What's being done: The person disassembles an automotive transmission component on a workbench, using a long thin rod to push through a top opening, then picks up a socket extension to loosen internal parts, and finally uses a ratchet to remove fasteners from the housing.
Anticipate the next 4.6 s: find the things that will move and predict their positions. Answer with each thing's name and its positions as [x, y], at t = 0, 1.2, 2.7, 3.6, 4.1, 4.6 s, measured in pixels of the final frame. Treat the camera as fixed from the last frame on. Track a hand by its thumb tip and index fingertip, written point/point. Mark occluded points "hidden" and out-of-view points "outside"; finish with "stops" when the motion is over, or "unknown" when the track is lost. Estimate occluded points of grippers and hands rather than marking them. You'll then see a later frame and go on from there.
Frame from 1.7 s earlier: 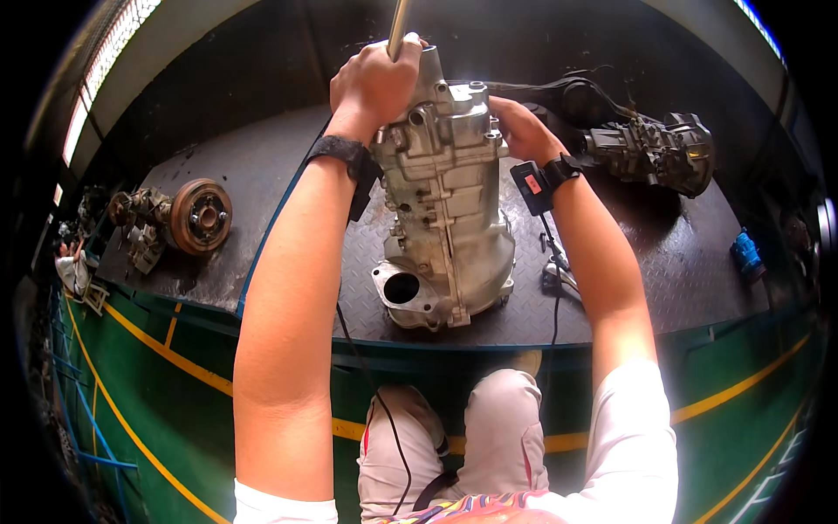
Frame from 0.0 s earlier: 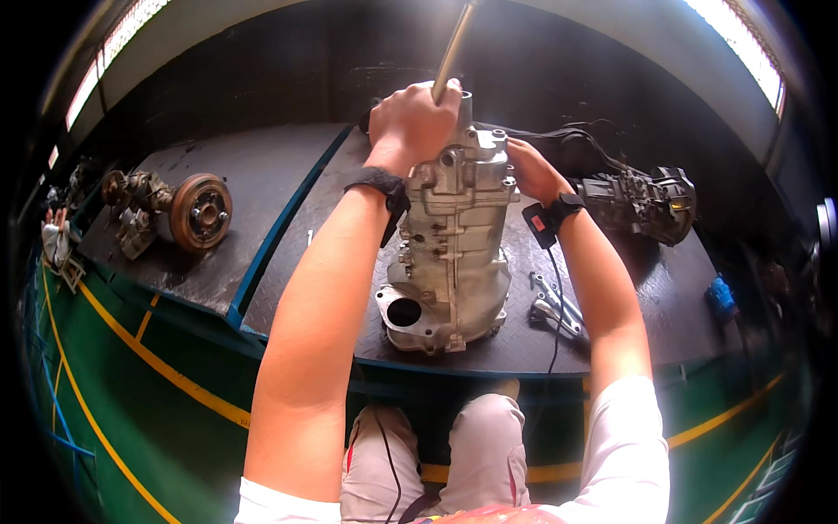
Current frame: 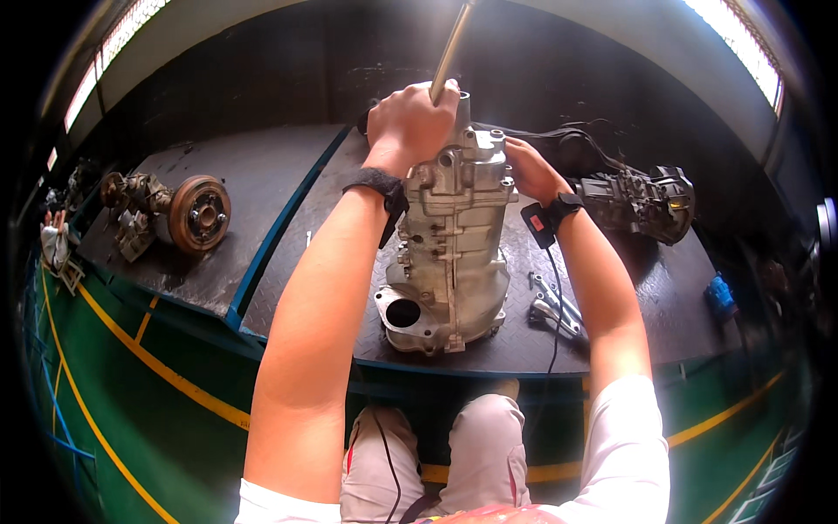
long steel socket extension bar: [444, 72] [435, 86] [442, 69] [418, 95] hidden hidden
silver transmission end housing: [460, 155] [463, 156] [462, 153] [462, 136] [448, 129] [448, 129]
left hand: [452, 83]/[441, 102] [454, 81]/[434, 99] [460, 82]/[441, 92] [439, 102]/[441, 118] unknown
right hand: [494, 138]/[479, 138] [536, 327]/[539, 320] [542, 455]/[536, 440] [611, 243]/[580, 221] unknown

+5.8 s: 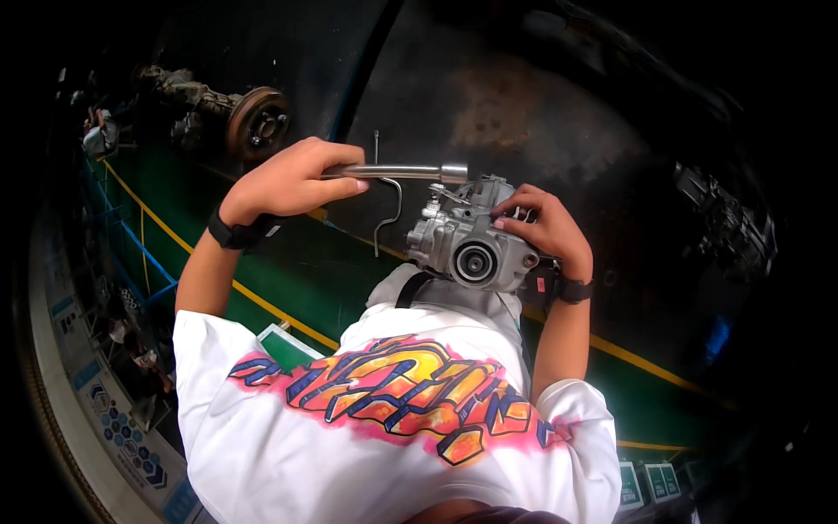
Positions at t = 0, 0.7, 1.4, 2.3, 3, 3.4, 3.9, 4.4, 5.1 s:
long steel socket extension bar: [386, 172] [464, 164] [501, 179] [557, 227] [523, 214] [561, 220] [540, 194] [556, 194] [539, 215]
left hand: [379, 185]/[356, 185] [463, 197]/[445, 194] [476, 201]/[472, 194] [510, 229]/[538, 221] [503, 225]/[521, 210] [536, 238]/[560, 217] [505, 215]/[534, 202] [528, 221]/[541, 211] [518, 215]/[532, 198]
right hand: [502, 226]/[501, 212] [500, 218]/[502, 204] [524, 200]/[515, 176] [543, 254]/[554, 239] [518, 247]/[518, 202] [560, 241]/[549, 183] [535, 222]/[526, 163] [543, 230]/[543, 176] [538, 237]/[548, 183]

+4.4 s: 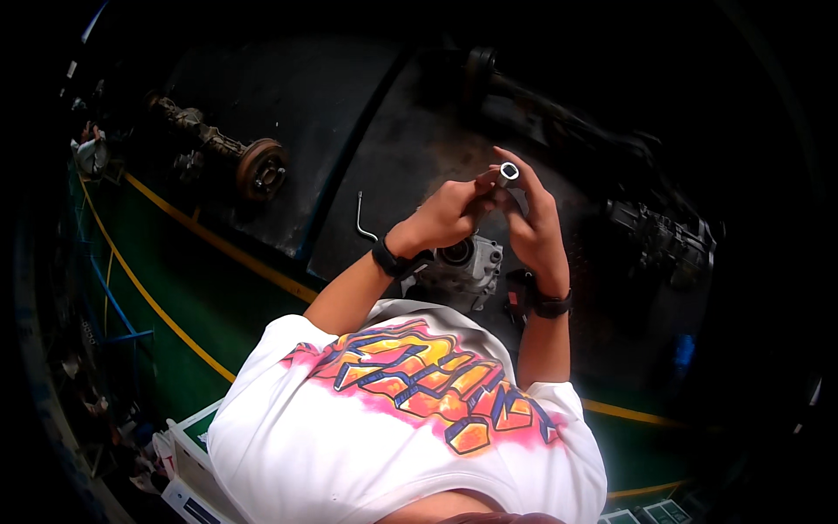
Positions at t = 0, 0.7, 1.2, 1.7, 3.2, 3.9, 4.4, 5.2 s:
long steel socket extension bar: [504, 181] [495, 194] [488, 184] [480, 184] [474, 190] [476, 195] [474, 197] [501, 200]
left hand: [489, 210]/[497, 203] [481, 207]/[489, 192] [467, 206]/[492, 190] [465, 204]/[483, 186] [455, 218]/[464, 211] [461, 212]/[471, 202] [461, 215]/[473, 206] [484, 225]/[494, 210]
right hand: [499, 201]/[494, 157] [497, 204]/[497, 157] [485, 201]/[488, 160] [481, 200]/[485, 163] [483, 201]/[485, 162] [477, 209]/[480, 181] [479, 211]/[483, 186] [494, 214]/[496, 196]

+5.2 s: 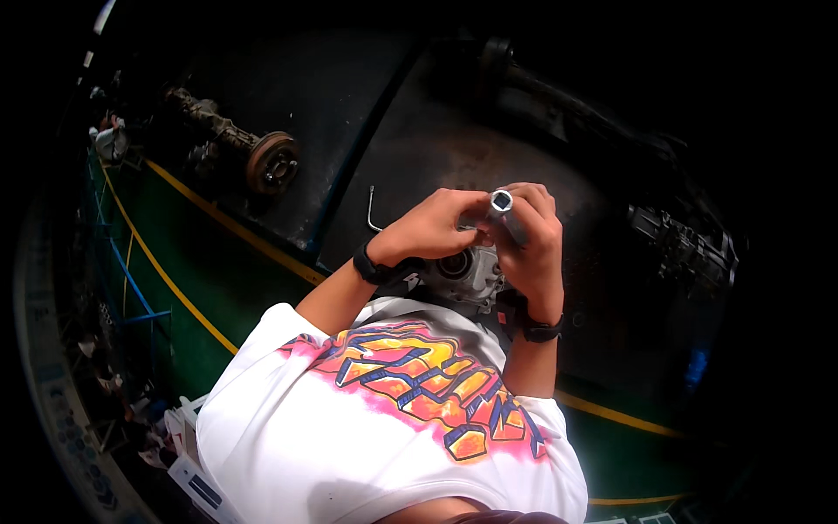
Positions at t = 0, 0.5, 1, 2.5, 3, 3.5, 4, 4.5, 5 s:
long steel socket extension bar: [498, 210] [503, 198] [504, 193] [517, 181] [502, 180] [502, 188] [482, 193] stops
left hand: [480, 235]/[492, 218] [483, 221]/[499, 204] [481, 218]/[496, 198] [495, 215]/[501, 189] [481, 211]/[498, 194] [481, 221]/[500, 208] [469, 226]/[493, 207] [467, 230]/[485, 215] [473, 222]/[487, 203]
right hand: [488, 225]/[488, 207] [494, 212]/[486, 184] [481, 204]/[479, 176] [503, 197]/[504, 159] [496, 205]/[496, 161] [495, 212]/[499, 162] [487, 219]/[491, 165] [480, 213]/[483, 167] [483, 217]/[480, 177]

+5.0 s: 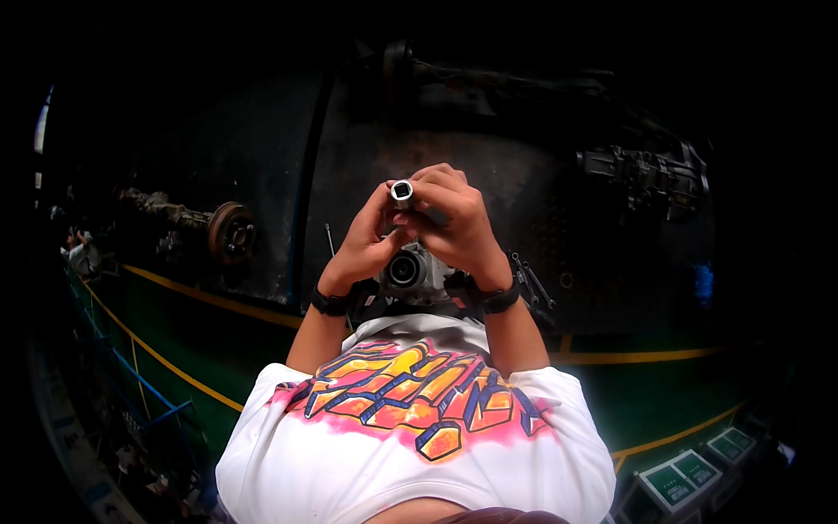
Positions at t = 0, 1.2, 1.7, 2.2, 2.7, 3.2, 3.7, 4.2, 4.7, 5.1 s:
long steel socket extension bar: [403, 200] [371, 209] [297, 226] [249, 258] [261, 263] [249, 286] [293, 277] [365, 274] [375, 266] [369, 259]
small housing bolt: hidden [419, 241] [410, 221] hidden hidden hidden hidden hidden hidden hidden
left hand: [410, 226]/[417, 204] [391, 209]/[385, 200] [298, 215]/[301, 208] [199, 255]/[218, 238] [212, 252]/[230, 239] [212, 272]/[231, 268] [305, 277]/[304, 289] [374, 277]/[380, 274] [391, 281]/[385, 269] [392, 282]/[391, 256]
right hand: [415, 218]/[394, 183] [425, 242]/[419, 232] [417, 222]/[419, 219] [511, 315]/[511, 310] [506, 311]/[505, 305] [487, 321]/[484, 317] [497, 300]/[493, 289] [466, 294]/[466, 256] [456, 262]/[457, 245] [453, 252]/[465, 240]

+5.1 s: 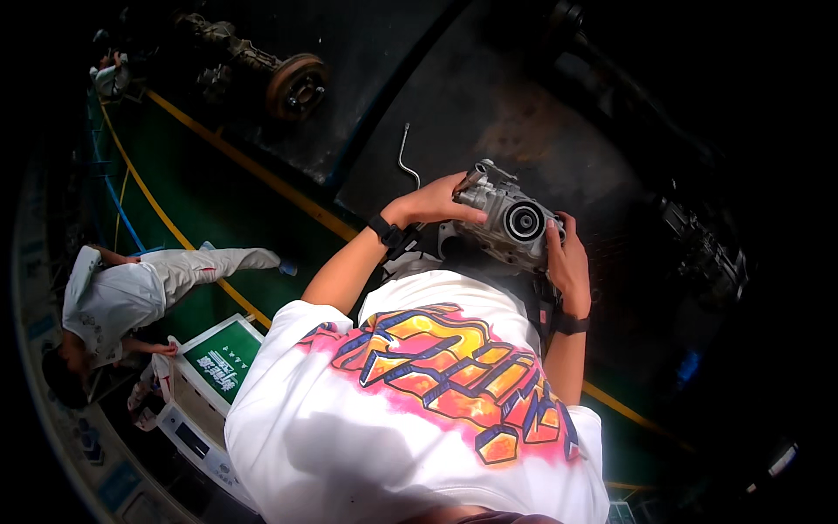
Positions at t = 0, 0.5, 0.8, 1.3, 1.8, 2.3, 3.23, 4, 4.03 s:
long steel socket extension bar: [467, 182] [464, 178] [462, 180] [465, 156] [412, 179] [366, 194] [401, 157] [443, 218] [444, 218]
silver transmission end housing: [511, 216] [511, 213] [510, 219] [525, 211] [483, 169] [420, 146] [456, 163] stops
left hand: [485, 218]/[486, 191] [486, 214]/[489, 193] [486, 211]/[490, 193] [493, 189]/[489, 179] [406, 144]/[440, 148] [366, 134]/[388, 150] [438, 170]/[430, 169] [447, 225]/[451, 211] [446, 225]/[449, 212]
right hand: [549, 221]/[556, 215] [541, 241]/[555, 209] [526, 272]/[552, 207] [551, 273]/[580, 200] [525, 242]/[575, 157] [586, 274]/[607, 248] [568, 307]/[586, 285] [530, 283]/[566, 246] [532, 282]/[569, 244]

